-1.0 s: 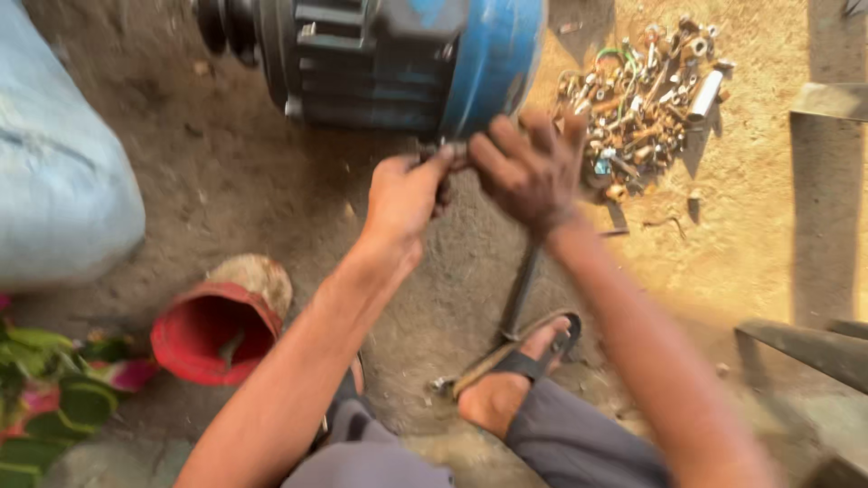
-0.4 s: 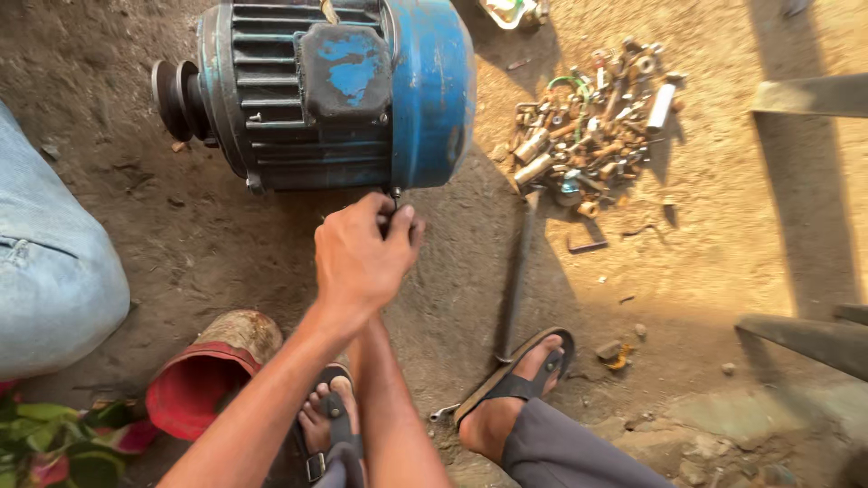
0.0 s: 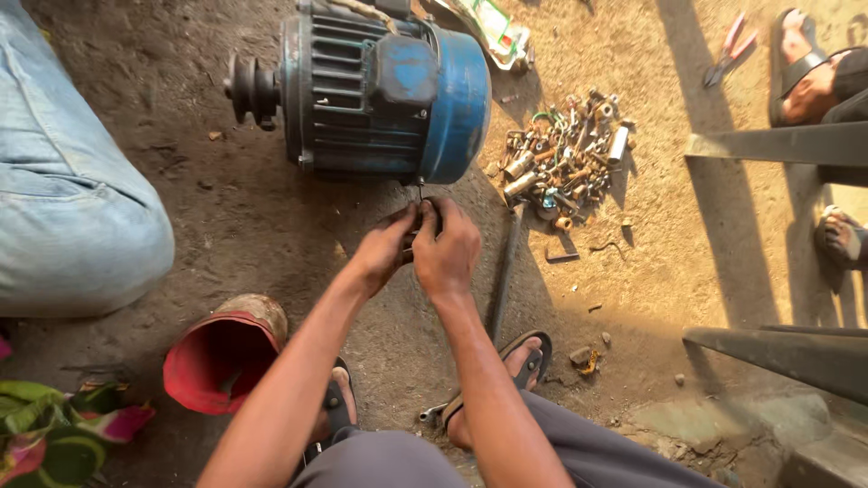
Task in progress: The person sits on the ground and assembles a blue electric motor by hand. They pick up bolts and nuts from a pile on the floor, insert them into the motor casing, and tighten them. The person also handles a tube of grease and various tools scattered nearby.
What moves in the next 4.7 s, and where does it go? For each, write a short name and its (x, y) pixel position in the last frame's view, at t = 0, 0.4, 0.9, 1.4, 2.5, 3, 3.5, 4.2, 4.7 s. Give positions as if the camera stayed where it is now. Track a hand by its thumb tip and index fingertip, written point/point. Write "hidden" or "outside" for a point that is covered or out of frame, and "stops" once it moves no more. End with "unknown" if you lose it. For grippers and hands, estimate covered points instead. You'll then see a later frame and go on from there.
small metal bolt: (420, 191) (427, 186) (426, 184) (401, 189) hidden hidden hidden hidden (398, 200)
left hand: (412, 206)/(430, 206) (425, 197)/(450, 205) (421, 195)/(443, 200) (393, 193)/(371, 212) (412, 193)/(398, 187) (428, 185)/(427, 187) (426, 149)/(441, 157) (410, 190)/(417, 201) (412, 207)/(399, 216)
right hand: (426, 203)/(431, 202) (422, 194)/(434, 201) (421, 191)/(430, 201) (400, 199)/(389, 200) (445, 176)/(423, 152) (444, 180)/(432, 173) (439, 171)/(432, 164) (435, 198)/(427, 187) (399, 216)/(405, 216)

